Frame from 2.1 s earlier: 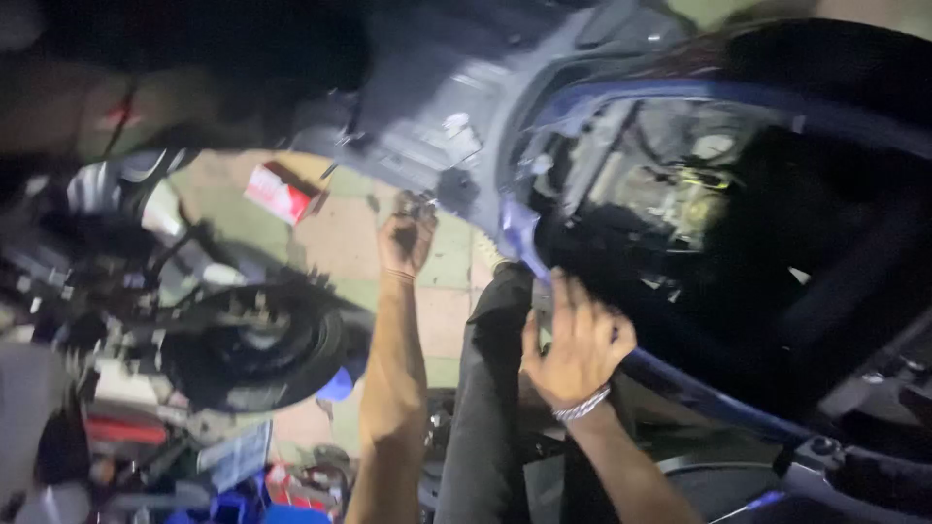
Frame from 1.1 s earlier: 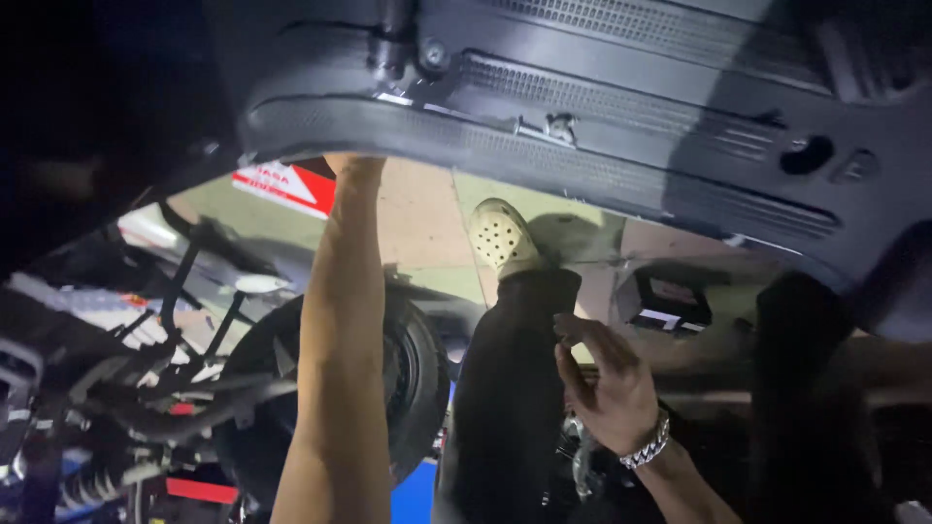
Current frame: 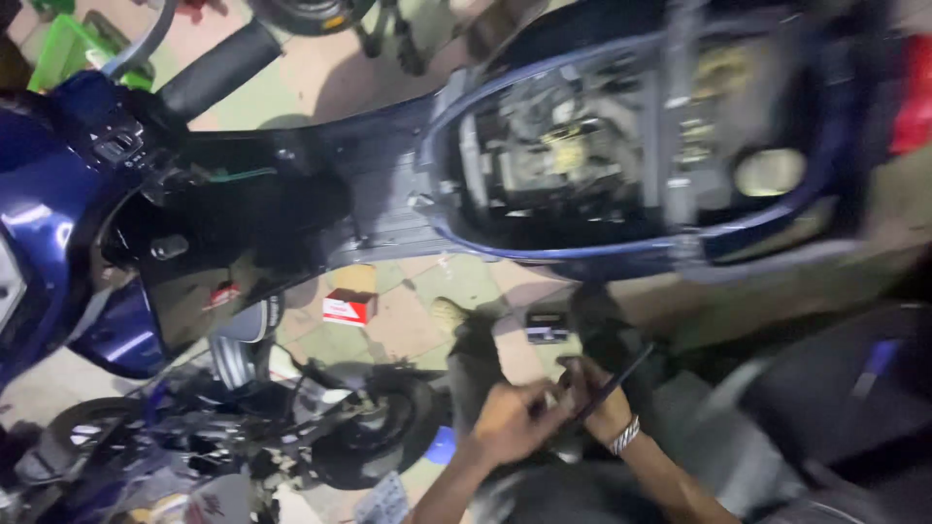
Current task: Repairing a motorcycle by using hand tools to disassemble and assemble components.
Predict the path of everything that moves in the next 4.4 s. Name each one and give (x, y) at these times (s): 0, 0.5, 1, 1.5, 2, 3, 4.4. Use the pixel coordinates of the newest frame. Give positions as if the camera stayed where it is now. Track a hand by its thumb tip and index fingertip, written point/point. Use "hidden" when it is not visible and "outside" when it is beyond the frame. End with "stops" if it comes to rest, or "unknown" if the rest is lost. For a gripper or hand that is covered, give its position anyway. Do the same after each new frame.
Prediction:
T-handle socket wrench: (600, 396) (766, 254) (739, 291) (755, 256) (761, 242) (702, 327) (700, 314)
left hand: (570, 402)/(561, 407) (638, 291)/(627, 295) (635, 278)/(634, 281) (609, 308)/(611, 314) (815, 340)/(830, 294) (639, 264)/(638, 258) (654, 261)/(653, 260)
right hand: (566, 368)/(556, 366) (771, 272)/(762, 276) (773, 241)/(760, 273) (792, 278)/(798, 278) (789, 258)/(761, 271) (777, 268)/(772, 290) (760, 255)/(764, 288)

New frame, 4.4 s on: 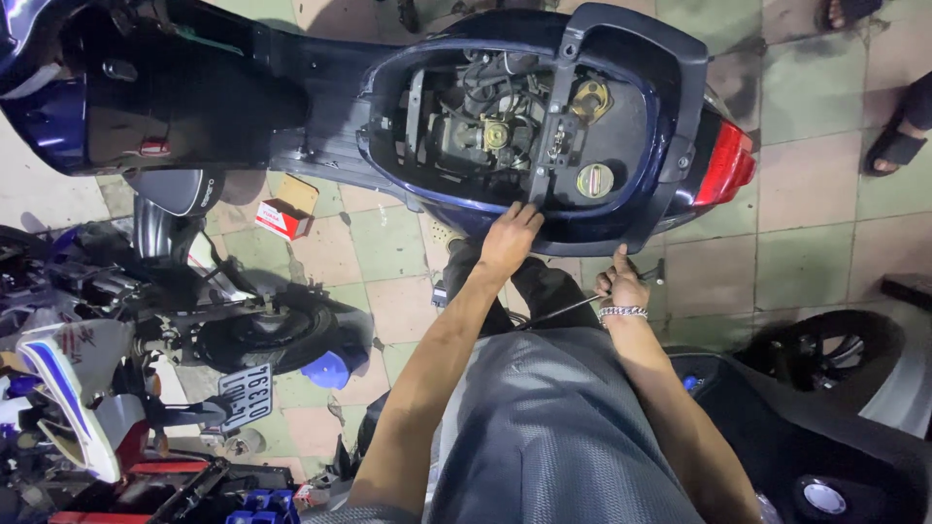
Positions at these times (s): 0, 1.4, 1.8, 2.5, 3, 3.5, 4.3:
T-handle socket wrench: (594, 300) (597, 302) (596, 301) (599, 303) (601, 304) (595, 296) (556, 240)
left hand: (537, 222)/(537, 221) (536, 225)/(536, 223) (539, 218)/(540, 212) (531, 220)/(529, 216) (540, 211)/(532, 211) (535, 213)/(537, 209) (517, 226)/(510, 210)
right hand: (620, 243)/(614, 269) (616, 245)/(612, 269) (616, 245)/(616, 268) (617, 246)/(613, 267) (630, 256)/(609, 274) (615, 254)/(613, 253) (518, 206)/(520, 212)

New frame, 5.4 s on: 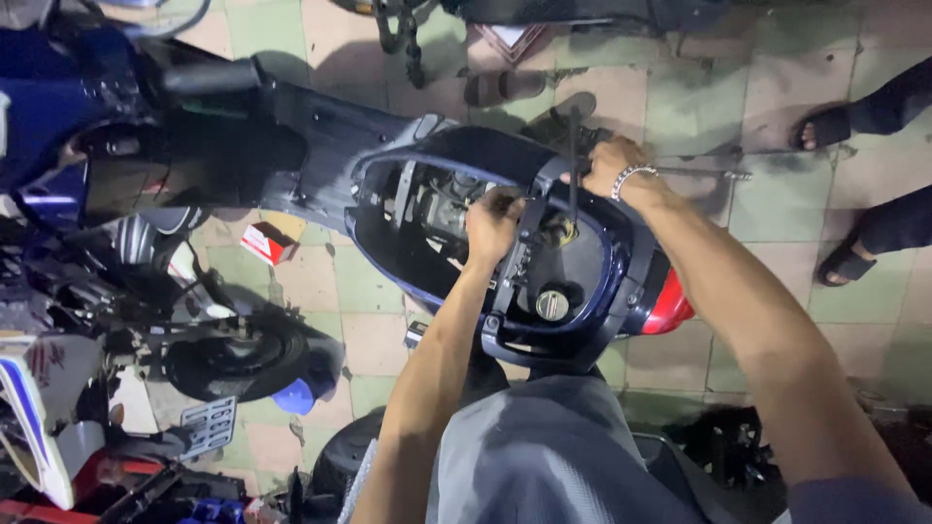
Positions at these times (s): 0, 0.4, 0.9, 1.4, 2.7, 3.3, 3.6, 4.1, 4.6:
T-handle socket wrench: (648, 169) (650, 173) (647, 171) (647, 173) (647, 171) (649, 176) (624, 245) (531, 370) (504, 366)
small metal bolt: (521, 202) hidden hidden hidden hidden (538, 180) stops
left hand: (523, 202)/(518, 201) (542, 198)/(537, 194) (547, 195)/(539, 188) (550, 196)/(555, 177) (539, 189)/(538, 183) (536, 220)/(535, 203) (600, 325)/(605, 301) (558, 361)/(560, 358) (520, 352)/(524, 368)
right hand: (583, 180)/(589, 172) (586, 183)/(594, 173) (585, 177)/(588, 165) (583, 175)/(595, 164) (585, 173)/(594, 166) (584, 175)/(595, 161) (600, 261)/(606, 264) (623, 365)/(632, 337) (635, 319)/(639, 308)

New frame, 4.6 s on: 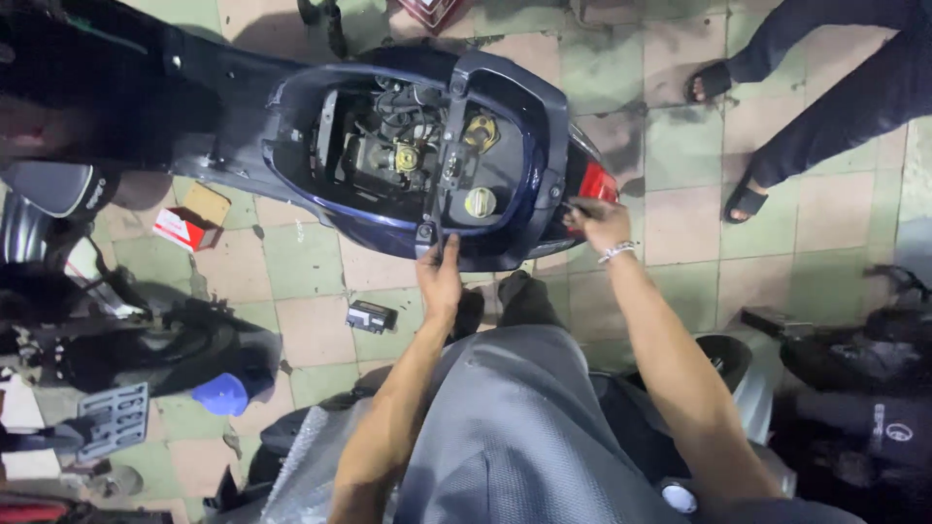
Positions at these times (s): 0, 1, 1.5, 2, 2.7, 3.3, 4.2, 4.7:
T-handle socket wrench: (441, 255) (456, 261) (525, 258) (516, 246) (515, 249) (516, 246) (501, 245) (502, 247)
left hand: (455, 238)/(461, 254) (465, 259)/(469, 281) (539, 255)/(530, 263) (530, 235)/(523, 261) (530, 236)/(522, 259) (528, 235)/(517, 260) (512, 229)/(509, 261) (512, 229)/(514, 262)
right hand: (564, 212)/(566, 203) (559, 192)/(566, 194) (557, 195)/(564, 192) (556, 194)/(568, 181) (565, 204)/(571, 197) (570, 208)/(566, 191) (573, 180)/(573, 182) (584, 208)/(581, 197)

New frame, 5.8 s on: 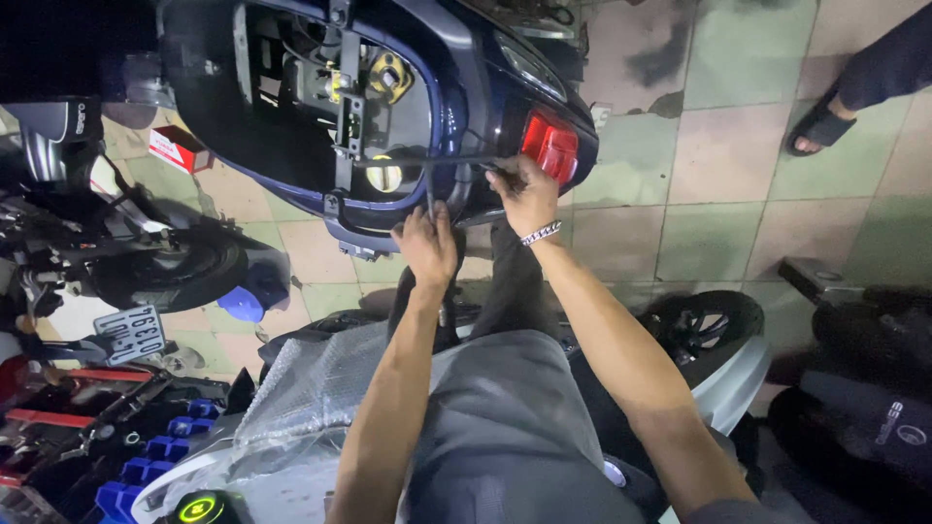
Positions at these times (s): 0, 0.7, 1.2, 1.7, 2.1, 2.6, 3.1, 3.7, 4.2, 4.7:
T-handle socket wrench: (433, 218) (449, 202) (442, 199) (427, 208) (430, 205) (439, 202) (438, 197) (426, 209) stops
left hand: (445, 209)/(443, 219) (461, 198)/(460, 176) (452, 196)/(450, 167) (442, 199)/(449, 199) (444, 199)/(447, 210) (446, 202)/(448, 180) (445, 198)/(448, 185) (441, 212)/(437, 215) (431, 209)/(433, 194) (431, 217)/(431, 217)
right hand: (486, 173)/(495, 166) (483, 168)/(491, 171) (493, 167)/(506, 170) (491, 156)/(505, 156) (475, 162)/(501, 164) (497, 149)/(513, 153) (482, 162)/(500, 165) (504, 141)/(524, 159) (475, 158)/(502, 173) (519, 135)/(523, 143)

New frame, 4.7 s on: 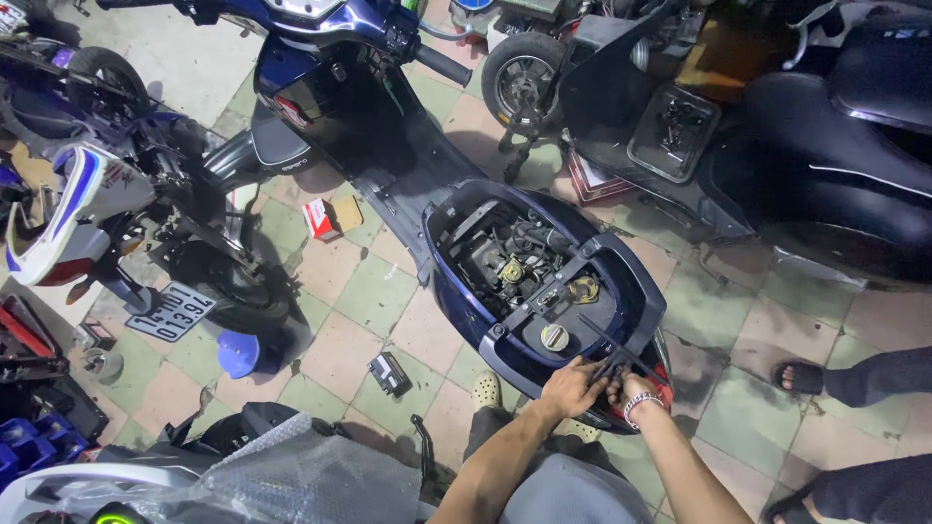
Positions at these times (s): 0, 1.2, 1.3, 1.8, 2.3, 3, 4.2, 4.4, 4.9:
T-handle socket wrench: (600, 373) (604, 369) (606, 366) (607, 371) (607, 369) (609, 368) (584, 375) stops
left hand: (612, 380)/(599, 381) (611, 378)/(596, 380) (608, 378)/(611, 356) (612, 378)/(616, 359) (612, 379)/(614, 356) (613, 381)/(611, 365) (593, 379)/(581, 389) stops
right hand: (620, 371)/(616, 378) (609, 364)/(611, 388) (622, 362)/(617, 383) (633, 365)/(627, 371) (635, 377)/(631, 374) (630, 377)/(638, 381) (620, 375)/(631, 383) stops

